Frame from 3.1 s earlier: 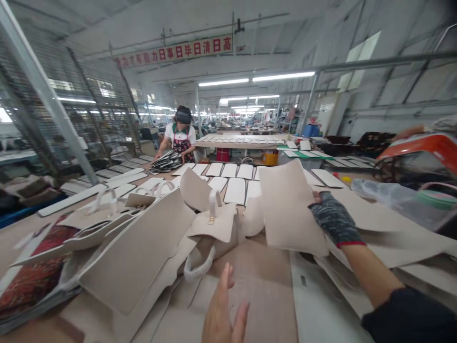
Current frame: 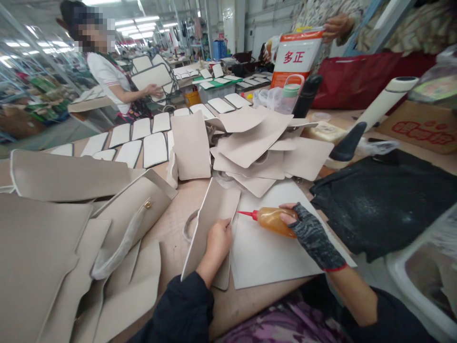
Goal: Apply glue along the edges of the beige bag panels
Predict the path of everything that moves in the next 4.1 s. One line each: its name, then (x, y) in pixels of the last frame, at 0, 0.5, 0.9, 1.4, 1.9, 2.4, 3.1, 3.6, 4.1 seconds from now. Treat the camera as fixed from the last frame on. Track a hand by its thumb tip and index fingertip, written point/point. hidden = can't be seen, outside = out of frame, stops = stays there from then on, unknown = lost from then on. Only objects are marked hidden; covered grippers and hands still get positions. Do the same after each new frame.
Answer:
glue bottle with red nozzle: (276, 220) (271, 207) (273, 205) (273, 210) (274, 225) (275, 241) (287, 264) (324, 203) (312, 204)
left hand: (228, 226)/(232, 221) (229, 225)/(232, 220) (229, 224)/(232, 219) (230, 225)/(231, 219) (230, 225)/(232, 218) (230, 224)/(232, 218) (231, 224)/(232, 218) (231, 236)/(236, 229) (196, 249)/(193, 227)
right hand: (283, 214)/(282, 208) (279, 200)/(278, 195) (281, 199)/(279, 194) (280, 203)/(279, 199) (283, 217)/(280, 212) (283, 232)/(278, 227) (290, 245)/(284, 243) (332, 208)/(312, 201) (307, 216)/(323, 202)

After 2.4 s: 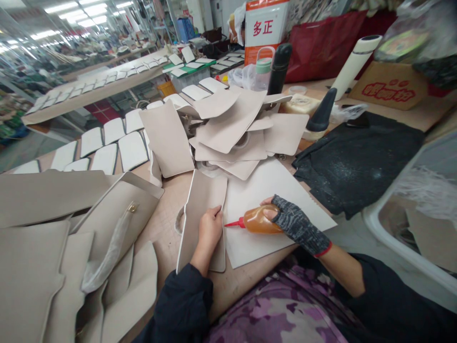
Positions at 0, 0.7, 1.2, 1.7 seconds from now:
glue bottle with red nozzle: (261, 220) (274, 239) (302, 175) (291, 179)
left hand: (220, 212)/(221, 206) (220, 213)/(222, 207) (222, 224)/(226, 216) (188, 244)/(182, 223)
right hand: (267, 210)/(263, 207) (275, 220)/(270, 220) (309, 179)/(291, 176) (288, 191)/(301, 175)

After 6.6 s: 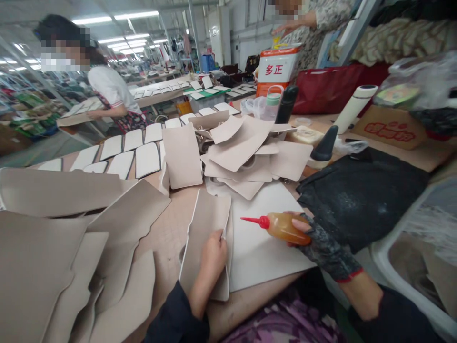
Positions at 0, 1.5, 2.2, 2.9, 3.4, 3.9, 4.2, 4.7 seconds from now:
glue bottle with red nozzle: (287, 228) (263, 204) (265, 214) (270, 242) (275, 262) (293, 237) (305, 205) (302, 202)
right hand: (294, 222)/(289, 215) (267, 202)/(269, 193) (270, 210)/(270, 202) (275, 234)/(276, 225) (279, 254)/(277, 242) (299, 228)/(291, 225) (310, 210)/(295, 202) (310, 207)/(293, 199)

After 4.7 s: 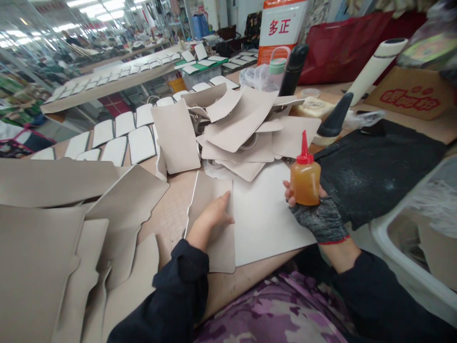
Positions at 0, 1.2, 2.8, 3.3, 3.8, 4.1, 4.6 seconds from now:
beige bag panel: (213, 221) (225, 228) (167, 151) (167, 151) (177, 141) (183, 135) hidden
beige bag panel: (129, 207) (129, 207) (123, 210) (149, 244) (191, 229) (187, 227) (189, 244)
left hand: (232, 223)/(231, 194) (200, 255)/(205, 235) (110, 199)/(118, 189) (143, 200)/(156, 211) (197, 233)/(197, 217) (204, 239)/(192, 224) (205, 240)/(197, 227)
right hand: (313, 186)/(295, 178) (258, 232)/(255, 221) unknown

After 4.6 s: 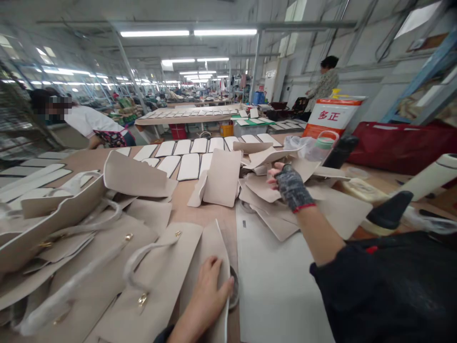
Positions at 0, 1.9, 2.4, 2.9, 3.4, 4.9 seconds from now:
glue bottle with red nozzle: (346, 262) (346, 262) (352, 274) (358, 287) (339, 300) (325, 274)
beige bag panel: (208, 276) (251, 268) (245, 269) (240, 269) (240, 264) (241, 260)
left hand: (228, 280)/(219, 262) (269, 306)/(277, 291) unknown

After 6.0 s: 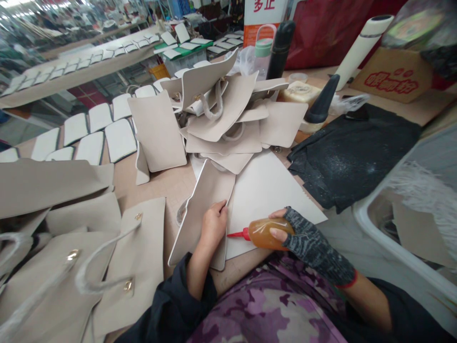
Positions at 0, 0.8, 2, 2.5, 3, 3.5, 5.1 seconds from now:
glue bottle with red nozzle: (270, 233) (307, 193) (284, 186) stops
beige bag panel: (204, 212) (203, 210) (204, 216) (183, 241) (54, 91) (89, 168) (100, 163)
beige bag panel: (134, 260) (134, 260) (134, 260) (134, 260) (134, 260) (134, 260) (211, 221)
left hand: (225, 208)/(228, 201) (227, 212)/(230, 207) (181, 234)/(172, 215) (161, 256)/(170, 242) (44, 137)/(50, 132) (116, 188)/(109, 184) (228, 239)/(221, 229)
right hand: (274, 229)/(273, 219) (315, 193)/(299, 188) (281, 204)/(313, 184) (232, 225)/(228, 212) (239, 225)/(235, 216) (239, 224)/(236, 215) unknown

